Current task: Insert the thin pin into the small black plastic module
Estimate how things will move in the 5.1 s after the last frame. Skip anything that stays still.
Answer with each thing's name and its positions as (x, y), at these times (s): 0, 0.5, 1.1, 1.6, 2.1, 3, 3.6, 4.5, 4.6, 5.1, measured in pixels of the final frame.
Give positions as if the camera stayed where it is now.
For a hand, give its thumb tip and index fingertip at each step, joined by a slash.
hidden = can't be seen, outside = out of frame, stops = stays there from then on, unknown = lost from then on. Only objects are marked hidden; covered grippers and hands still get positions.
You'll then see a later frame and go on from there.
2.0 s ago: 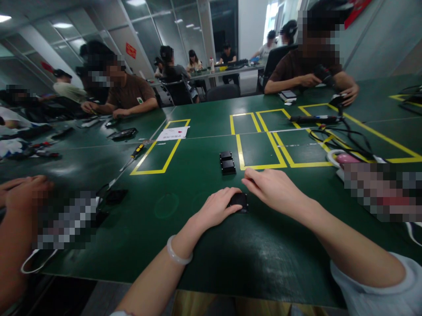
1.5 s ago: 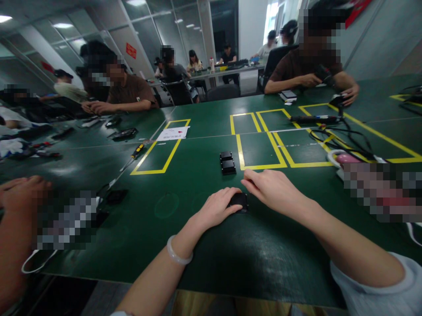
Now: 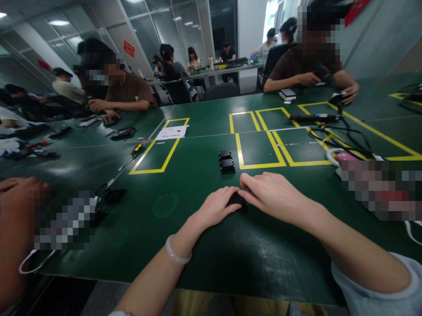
right hand: (241, 190)/(246, 191) (242, 192)/(246, 192) (242, 192)/(248, 192) (244, 190)/(249, 192) (244, 190)/(250, 191) (247, 178)/(250, 179) (243, 183)/(249, 183) (243, 186)/(247, 185) (242, 184)/(248, 184) (244, 183)/(249, 184)

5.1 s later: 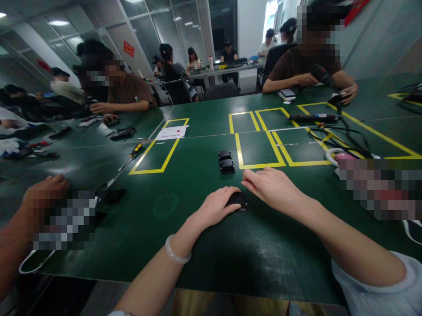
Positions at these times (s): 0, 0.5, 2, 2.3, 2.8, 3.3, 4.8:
right hand: (244, 183)/(248, 184) (244, 182)/(247, 183) (245, 183)/(248, 181) (248, 184)/(247, 181) (251, 180)/(249, 181) (250, 183)/(249, 183) (244, 191)/(248, 190)

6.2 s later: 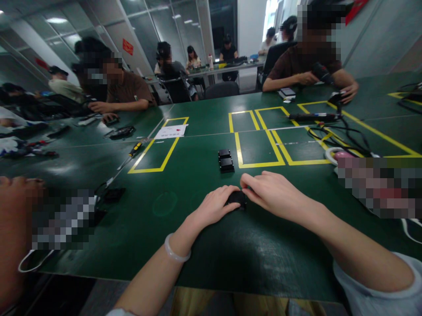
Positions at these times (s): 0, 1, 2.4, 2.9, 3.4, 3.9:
thin metal pin tool with red handle: (248, 187) (247, 187) (257, 179) (258, 178) stops
left hand: (240, 205)/(239, 193) (240, 205)/(240, 193) (240, 205)/(241, 193) (241, 207)/(240, 192) (225, 206)/(243, 189) (228, 200)/(247, 194)
right hand: (243, 189)/(247, 191) (245, 189)/(246, 190) (254, 180)/(254, 180) (255, 178)/(256, 178) stops

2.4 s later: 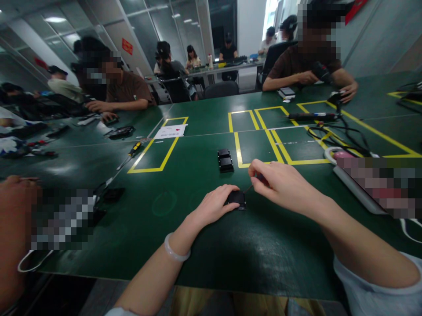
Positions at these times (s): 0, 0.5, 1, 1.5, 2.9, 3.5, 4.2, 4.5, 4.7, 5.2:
thin metal pin tool with red handle: (256, 178) (257, 177) (258, 177) (258, 175) (262, 171) (258, 173) (253, 176) (252, 176) stops
left hand: (239, 205)/(240, 192) (241, 207)/(240, 192) (225, 206)/(243, 188) (227, 199)/(246, 193) (229, 188)/(251, 188) (231, 200)/(235, 189) (245, 210)/(240, 196) stops
right hand: (253, 179)/(253, 179) (255, 178)/(255, 178) (255, 177)/(257, 177) (256, 176)/(257, 175) (259, 170)/(258, 170) (253, 174)/(254, 173) (248, 176)/(249, 177) stops

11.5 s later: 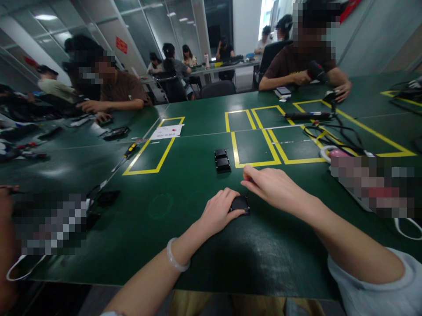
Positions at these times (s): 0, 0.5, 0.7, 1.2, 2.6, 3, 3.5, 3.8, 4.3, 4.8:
right hand: (245, 183)/(247, 181) (248, 183)/(249, 181) (248, 183)/(247, 181) (248, 184)/(247, 184) (251, 186)/(249, 186) (249, 185)/(249, 185) (251, 185)/(249, 185) (247, 184)/(251, 183) (253, 186)/(254, 187) (254, 183)/(255, 185)

